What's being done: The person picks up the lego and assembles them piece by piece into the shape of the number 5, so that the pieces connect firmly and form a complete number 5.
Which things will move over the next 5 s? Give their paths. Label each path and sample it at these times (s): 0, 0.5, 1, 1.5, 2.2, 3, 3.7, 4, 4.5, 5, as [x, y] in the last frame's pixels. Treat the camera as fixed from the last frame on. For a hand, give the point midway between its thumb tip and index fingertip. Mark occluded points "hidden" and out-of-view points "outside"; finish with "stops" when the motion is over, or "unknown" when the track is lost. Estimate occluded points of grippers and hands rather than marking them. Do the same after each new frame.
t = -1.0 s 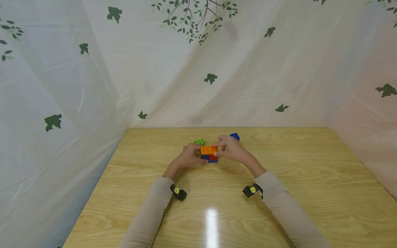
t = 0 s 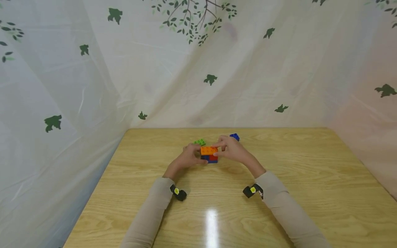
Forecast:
right hand: [212, 150] [212, 151] [213, 151] [213, 150] [213, 151] [215, 152] [217, 143] [224, 134] [235, 133] [237, 134]

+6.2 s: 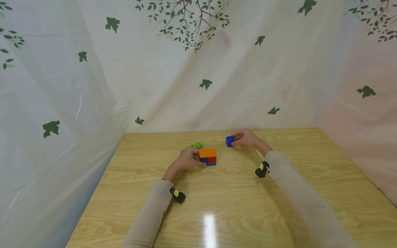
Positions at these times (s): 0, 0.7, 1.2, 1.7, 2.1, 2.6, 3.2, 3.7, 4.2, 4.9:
small blue square lego brick: [230, 141] [228, 140] [217, 137] [208, 139] [204, 144] [204, 147] stops
right hand: [232, 141] [229, 141] [219, 137] [209, 140] [205, 144] [205, 147] stops

